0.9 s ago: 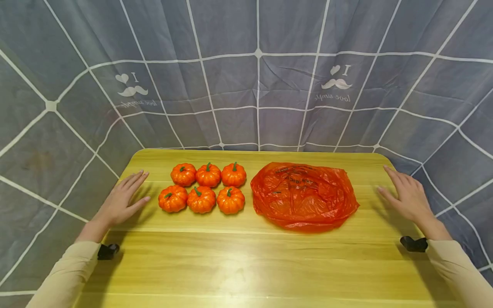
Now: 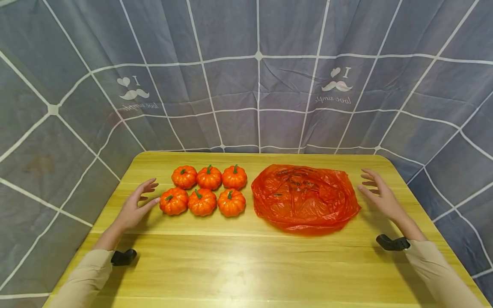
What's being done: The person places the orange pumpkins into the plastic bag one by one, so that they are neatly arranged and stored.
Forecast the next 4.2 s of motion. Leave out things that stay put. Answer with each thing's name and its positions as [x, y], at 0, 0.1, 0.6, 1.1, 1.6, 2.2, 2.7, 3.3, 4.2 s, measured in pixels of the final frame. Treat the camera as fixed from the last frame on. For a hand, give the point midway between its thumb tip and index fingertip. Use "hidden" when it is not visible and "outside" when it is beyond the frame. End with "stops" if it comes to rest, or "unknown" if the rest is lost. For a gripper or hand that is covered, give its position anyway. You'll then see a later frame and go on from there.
left hand: [154, 189] [155, 190] [162, 193] [166, 197] [168, 199] [170, 200] [170, 200] [166, 199] [171, 194]
right hand: [359, 178] [357, 178] [346, 182] [342, 185] stops

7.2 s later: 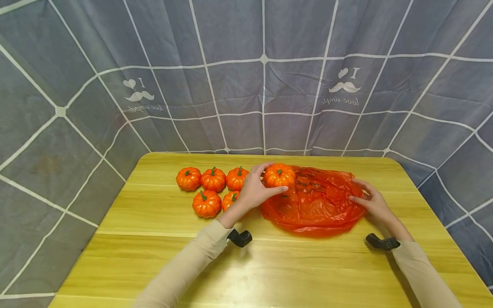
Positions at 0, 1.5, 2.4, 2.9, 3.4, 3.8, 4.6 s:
small orange pumpkin: [280, 178] [330, 178] [335, 183] stops
left hand: [278, 175] [328, 176] [333, 182] [331, 183] [330, 184] [329, 184] [327, 181]

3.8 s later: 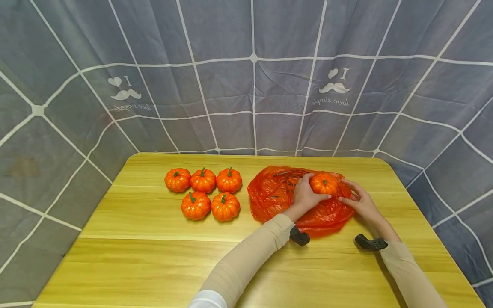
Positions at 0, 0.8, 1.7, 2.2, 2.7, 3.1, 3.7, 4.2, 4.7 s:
left hand: [320, 185] [317, 182] [301, 172] [283, 175] [249, 174] [224, 173] [195, 170] [182, 168] [172, 169]

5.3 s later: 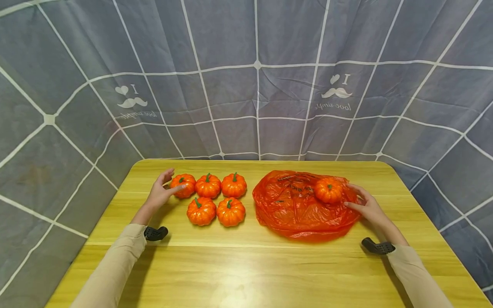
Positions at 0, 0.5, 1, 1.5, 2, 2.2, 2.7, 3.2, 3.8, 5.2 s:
small orange pumpkin: [183, 186] [183, 186] [183, 185] [182, 186] [181, 185] [179, 183] [176, 179] [178, 175] [190, 174] [248, 174]
left hand: [175, 177] [176, 182] [177, 184] [176, 184] [175, 184] [174, 182] [171, 179] [171, 175] [183, 173] [242, 174]

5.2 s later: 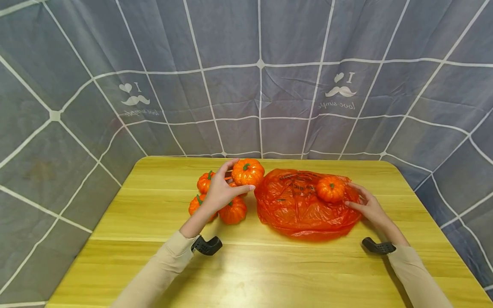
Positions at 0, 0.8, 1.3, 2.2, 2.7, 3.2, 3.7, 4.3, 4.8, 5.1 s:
small orange pumpkin: [248, 173] [278, 178] [291, 181] [302, 184] stops
left hand: [243, 172] [275, 177] [288, 179] [300, 181] [303, 182] [301, 184] [301, 186] stops

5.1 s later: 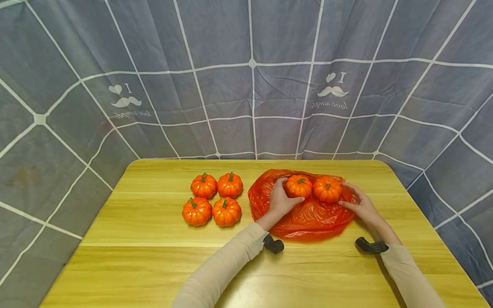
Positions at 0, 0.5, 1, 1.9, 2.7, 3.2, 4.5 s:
left hand: [293, 188] [292, 186] [287, 182] [244, 181] [202, 189] [188, 195] [194, 209]

